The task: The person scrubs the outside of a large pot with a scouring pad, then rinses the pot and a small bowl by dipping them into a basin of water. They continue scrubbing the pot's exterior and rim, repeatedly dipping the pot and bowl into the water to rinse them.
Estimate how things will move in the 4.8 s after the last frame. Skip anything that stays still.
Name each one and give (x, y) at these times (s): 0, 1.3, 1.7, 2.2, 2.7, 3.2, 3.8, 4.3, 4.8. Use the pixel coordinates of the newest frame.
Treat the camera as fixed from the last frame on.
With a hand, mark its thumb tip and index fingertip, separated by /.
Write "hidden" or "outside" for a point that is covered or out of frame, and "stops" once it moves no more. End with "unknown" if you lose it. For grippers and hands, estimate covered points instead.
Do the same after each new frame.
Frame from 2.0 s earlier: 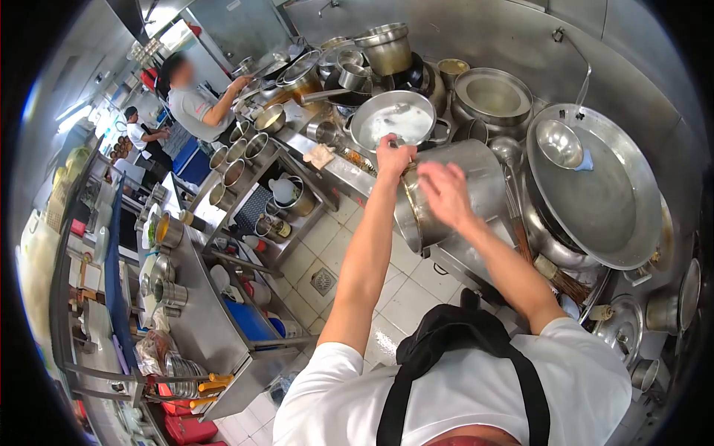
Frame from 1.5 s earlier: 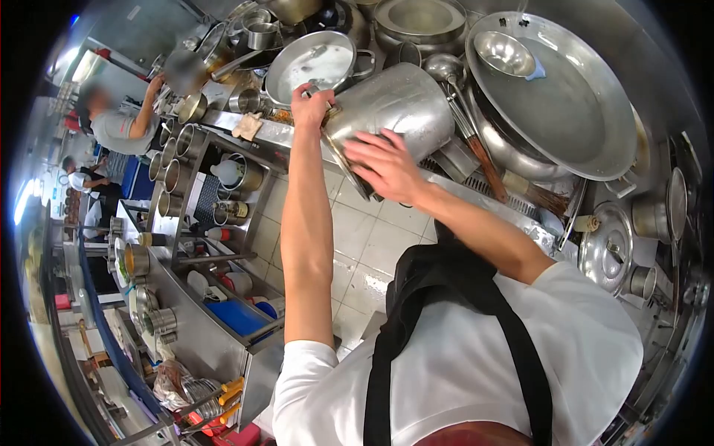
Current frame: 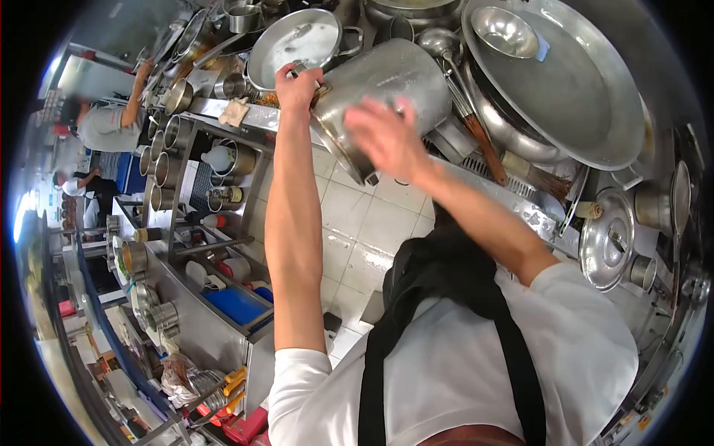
large steel stockpot: (379, 106) (368, 110) (359, 112) (360, 109) (361, 107) (362, 107) (363, 107) (365, 104) (379, 103)
dark scouring pad: (368, 125) (344, 87) (380, 61) (357, 102) (347, 132) (380, 110) (395, 88) (375, 123) (406, 101)
right hand: (357, 129)/(353, 116) (328, 101)/(326, 94) (357, 76)/(356, 64) (359, 107)/(355, 88) (355, 143)/(345, 120) (382, 118)/(376, 96) (401, 98)/(405, 78) (380, 132)/(383, 108) (405, 116)/(406, 92)

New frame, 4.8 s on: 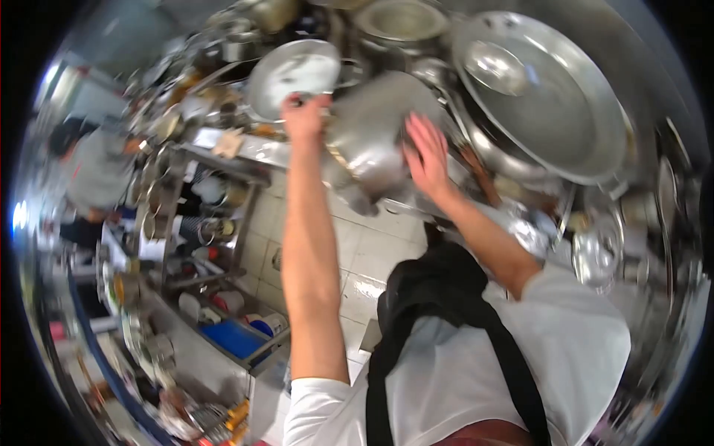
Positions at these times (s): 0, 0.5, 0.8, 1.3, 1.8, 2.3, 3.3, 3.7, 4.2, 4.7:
large steel stockpot: (382, 136) (377, 140) (374, 144) (383, 137) (361, 147) (366, 143) (365, 143) (365, 143) (365, 141) (354, 152)
dark scouring pad: (409, 134) (423, 89) (393, 92) (353, 147) (374, 129) (394, 105) (367, 154) stops
left hand: (327, 99)/(303, 95) (329, 100)/(300, 96) (327, 102)/(299, 98) (323, 101)/(301, 97) (315, 108)/(288, 104) (318, 101)/(293, 100) (317, 103)/(291, 101) (317, 103)/(293, 101) (317, 101)/(291, 101) (325, 132)/(297, 138)
right hand: (409, 148)/(409, 125) (409, 98)/(411, 85) (374, 106)/(373, 93) (357, 153)/(348, 139) (375, 150)/(364, 136) (382, 130)/(376, 110) (362, 170)/(352, 148) (362, 172)/(353, 147) (361, 173)/(354, 146) (353, 178)/(353, 147)

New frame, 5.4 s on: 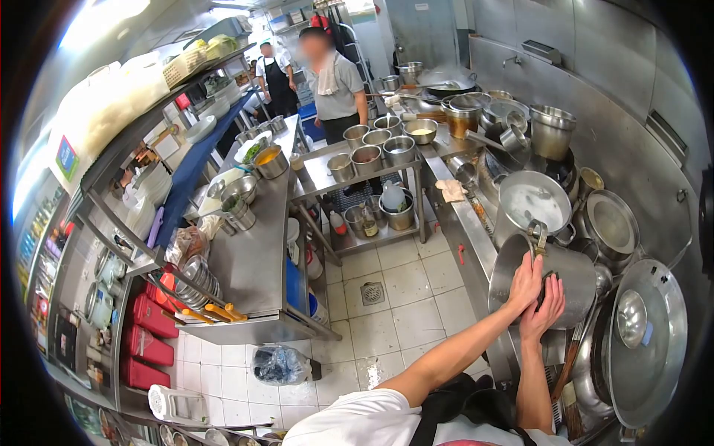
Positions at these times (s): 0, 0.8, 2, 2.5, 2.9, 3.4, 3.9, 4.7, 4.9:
large steel stockpot: (542, 282) (543, 283) (561, 298) (560, 297) (550, 295) (540, 295) stops
dark scouring pad: (547, 288) (546, 288) (560, 389) stops
small steel bowl: (631, 319) (631, 319) (631, 319) (628, 326) (662, 333) (641, 355) (645, 338) (588, 259) (592, 253)
left hand: (538, 256)/(535, 256) (539, 256)/(536, 256) (543, 260)/(534, 257) (541, 262)/(532, 261) (536, 261)/(527, 266) (537, 262)/(530, 266) (539, 263)/(531, 264) (553, 278)/(553, 259) (558, 287)/(561, 269)
right hand: (535, 296)/(551, 279) (536, 296)/(551, 279) (609, 360)/(610, 353) (633, 338)/(633, 340) (665, 350)/(679, 333) (640, 368)/(639, 363) (642, 357)/(637, 354) (593, 284)/(594, 271) (592, 277)/(592, 267)

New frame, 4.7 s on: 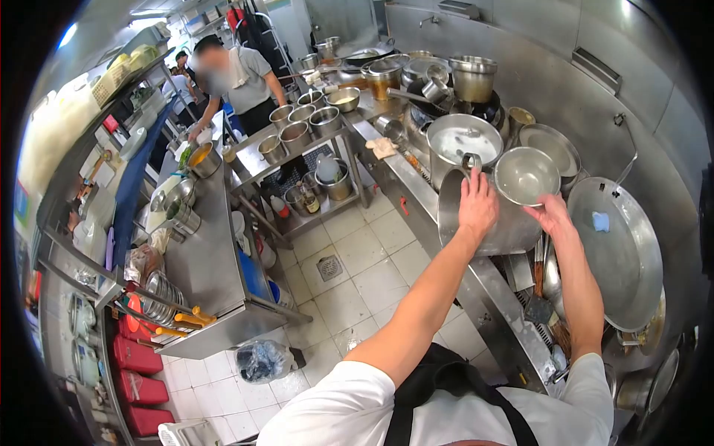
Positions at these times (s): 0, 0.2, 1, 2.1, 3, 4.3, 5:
large steel stockpot: (491, 214) (489, 215) (497, 222) (478, 212) (477, 210) (491, 214) (493, 214)
small steel bowl: (527, 176) (529, 171) (538, 165) (511, 146) (531, 157) stops
left hand: (495, 199)/(491, 182) (502, 206)/(501, 190) (510, 219)/(517, 202) (507, 221)/(499, 190) (506, 222)/(500, 189) (504, 208)/(502, 191) (504, 209)/(502, 193)
right hand: (538, 198)/(537, 188) (535, 192)/(533, 186) (536, 182)/(547, 178) (510, 169)/(513, 163) (521, 171)/(518, 169) stops

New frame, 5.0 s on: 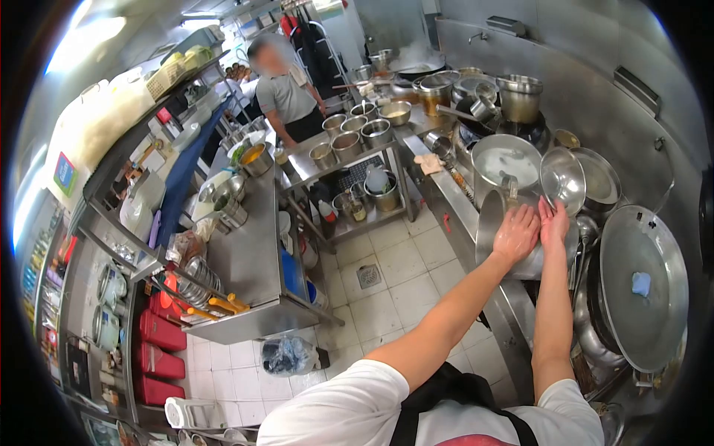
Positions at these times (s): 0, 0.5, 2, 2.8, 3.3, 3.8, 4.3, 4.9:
large steel stockpot: (525, 236) (530, 242) (521, 237) (526, 239) (540, 238) (545, 243) (540, 240) (532, 238)
small steel bowl: (562, 181) (564, 182) (559, 181) (643, 231) (667, 280) stops
left hand: (536, 232)/(536, 216) (532, 246)/(533, 215) (524, 240)/(525, 221) (522, 238)/(525, 222) (520, 229)/(523, 214) (518, 223)/(510, 203) stops
right hand: (557, 200)/(552, 197) (559, 197)/(566, 200) (554, 204)/(567, 198) (630, 233)/(629, 222) (616, 263)/(618, 251) (555, 336)/(570, 325) (560, 346)/(579, 331) (566, 350)/(578, 343)

